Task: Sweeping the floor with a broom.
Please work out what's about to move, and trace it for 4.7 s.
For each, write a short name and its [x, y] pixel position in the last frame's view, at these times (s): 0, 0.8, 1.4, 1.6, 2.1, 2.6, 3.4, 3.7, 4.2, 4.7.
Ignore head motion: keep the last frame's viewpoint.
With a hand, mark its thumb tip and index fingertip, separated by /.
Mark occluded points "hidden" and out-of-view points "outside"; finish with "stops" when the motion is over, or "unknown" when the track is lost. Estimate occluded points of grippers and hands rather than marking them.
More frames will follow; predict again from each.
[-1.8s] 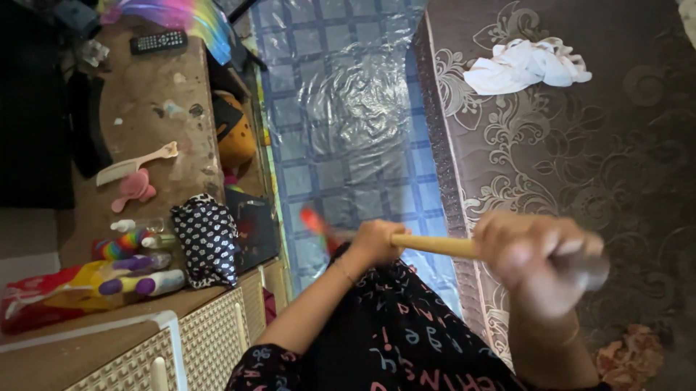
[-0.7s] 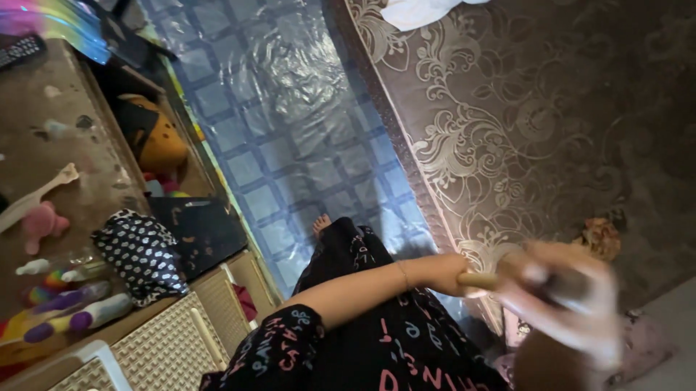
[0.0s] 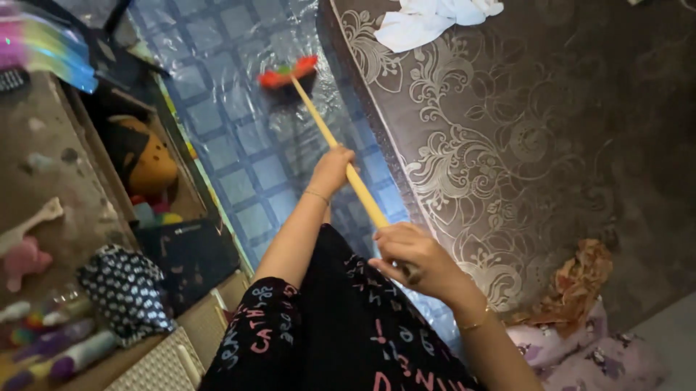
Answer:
broom with yellow handle and red head: [351, 176] [420, 177] [317, 59] [312, 83] [281, 110] [228, 37] [241, 30] outside outside outside
left hand: [359, 167]/[351, 164] [436, 214]/[436, 212] [342, 73]/[331, 75] [349, 108]/[336, 109] [323, 132]/[316, 133] [264, 50]/[257, 57] [277, 70]/[269, 72] outside/[241, 11] outside outside
right hand: [369, 266]/[387, 258] [472, 135]/[508, 162] [346, 101]/[347, 101] [421, 91]/[429, 79] outside/[327, 13] [213, 86]/[225, 62] outside outside outside outside

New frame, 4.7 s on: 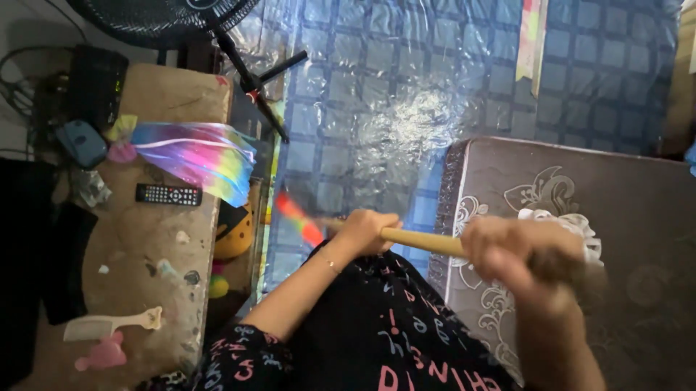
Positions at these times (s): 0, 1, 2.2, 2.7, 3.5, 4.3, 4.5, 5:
broom with yellow handle and red head: [389, 235] [384, 132] [398, 200] [440, 185] [485, 294] [522, 310] [523, 274] [437, 85]
left hand: [398, 230]/[389, 230] [388, 132]/[379, 138] [402, 197]/[390, 200] [440, 181]/[428, 182] [462, 295]/[471, 296] [494, 328]/[504, 327] [494, 301]/[506, 301] [427, 99]/[422, 94]
right hand: [494, 260]/[520, 281] [444, 179]/[447, 197] [435, 262]/[475, 278] [442, 306]/[483, 318] outside [674, 377]/outside [680, 306]/[679, 333] [462, 131]/[476, 132]

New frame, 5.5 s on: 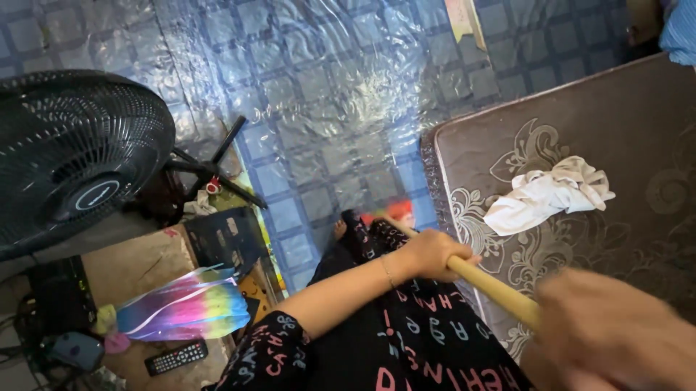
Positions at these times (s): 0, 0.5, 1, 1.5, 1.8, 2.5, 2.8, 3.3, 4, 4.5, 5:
broom with yellow handle and red head: [456, 264] [389, 135] [531, 111] [459, 74] [433, 48] outside outside outside outside outside outside
left hand: [471, 265]/[467, 264] [392, 134]/[382, 140] [521, 128]/[515, 133] [440, 96]/[437, 97] [418, 66]/[410, 70] [533, 33]/[519, 41] [417, 31]/[412, 32] [465, 42]/[460, 36] [450, 23]/[454, 19] outside outside
right hand: [584, 365]/[590, 366] [455, 174]/[470, 183] outside [567, 70]/[587, 78] [527, 56]/[536, 63] outside outside outside outside outside outside

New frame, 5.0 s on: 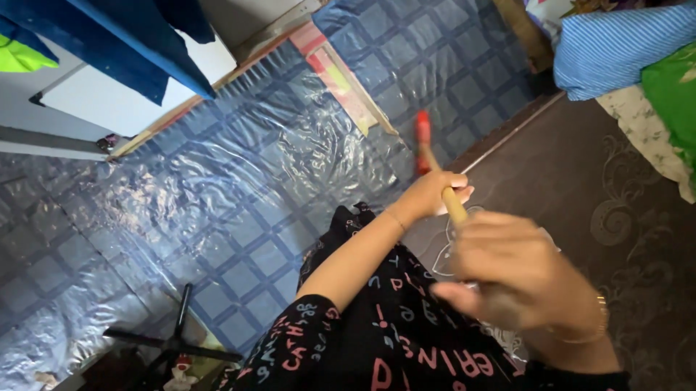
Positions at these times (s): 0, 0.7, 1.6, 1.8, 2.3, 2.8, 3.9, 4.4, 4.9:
broom with yellow handle and red head: [449, 195] [358, 190] [432, 122] [354, 134] [527, 88] [556, 51] [600, 33] [494, 15] outside
left hand: [472, 194]/[452, 197] [355, 194]/[355, 191] [418, 158]/[416, 154] [344, 154]/[346, 152] [513, 133]/[495, 132] [530, 95]/[514, 101] [596, 71]/[574, 75] [462, 65]/[457, 61] [658, 12]/[625, 15]
right hand: [431, 295]/[468, 282] [452, 188]/[447, 188] [584, 114]/[580, 135] [433, 113]/[427, 117] outside outside [597, 40]/[645, 41] outside outside

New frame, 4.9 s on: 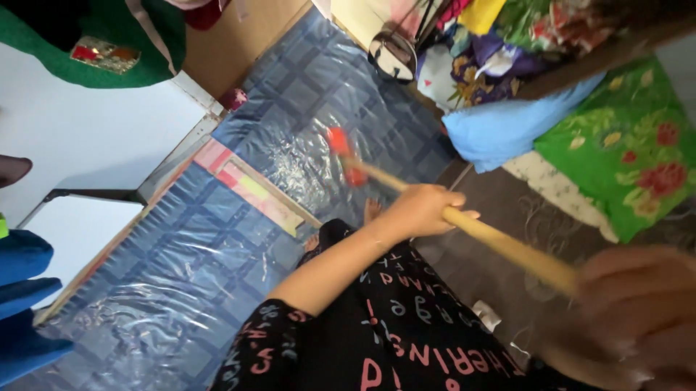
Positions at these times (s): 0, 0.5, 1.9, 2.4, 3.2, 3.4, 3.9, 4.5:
broom with yellow handle and red head: [451, 215] [427, 161] [340, 109] [291, 122] [285, 24] [238, 109] [274, 31] [197, 102]
left hand: [471, 218]/[446, 213] [430, 166]/[426, 164] [356, 121]/[355, 118] [307, 137]/[304, 131] [313, 48]/[309, 47] [254, 123]/[253, 120] [294, 28]/[284, 15] [247, 101]/[241, 96]
right hand: [522, 293]/[542, 292] [558, 208]/[557, 210] [431, 28]/[442, 45] [374, 17]/[393, 28] outside [259, 12]/[276, 25] outside outside

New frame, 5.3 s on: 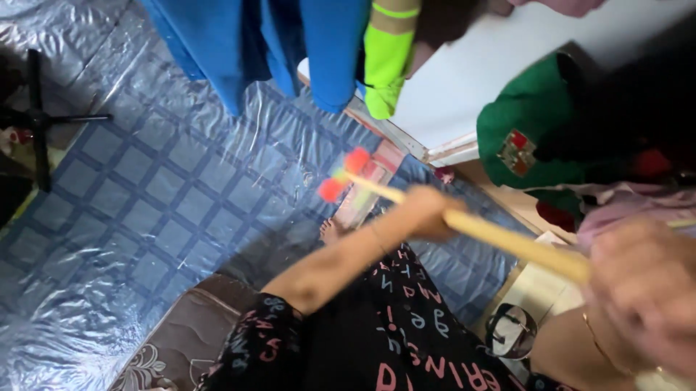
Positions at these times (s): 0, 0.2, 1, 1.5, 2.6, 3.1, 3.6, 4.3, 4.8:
broom with yellow handle and red head: [454, 218] [443, 240] [282, 174] [261, 244] [161, 220] [129, 144] [159, 79] [181, 86] [165, 40]
left hand: [450, 229]/[458, 217] [458, 254]/[465, 244] [309, 158]/[296, 160] [296, 226]/[290, 228] [228, 206]/[225, 213] [188, 128]/[183, 144] [239, 114]/[234, 99] [240, 115]/[251, 112] [223, 69]/[225, 57]
right hand: [607, 305]/[622, 297] [473, 281]/[487, 270] [326, 246]/[340, 240] [276, 178]/[302, 195] [61, 160]/[102, 157] [66, 232]/[88, 204] [112, 133]/[115, 100] [125, 99]/[119, 79] [131, 60]/[136, 47]

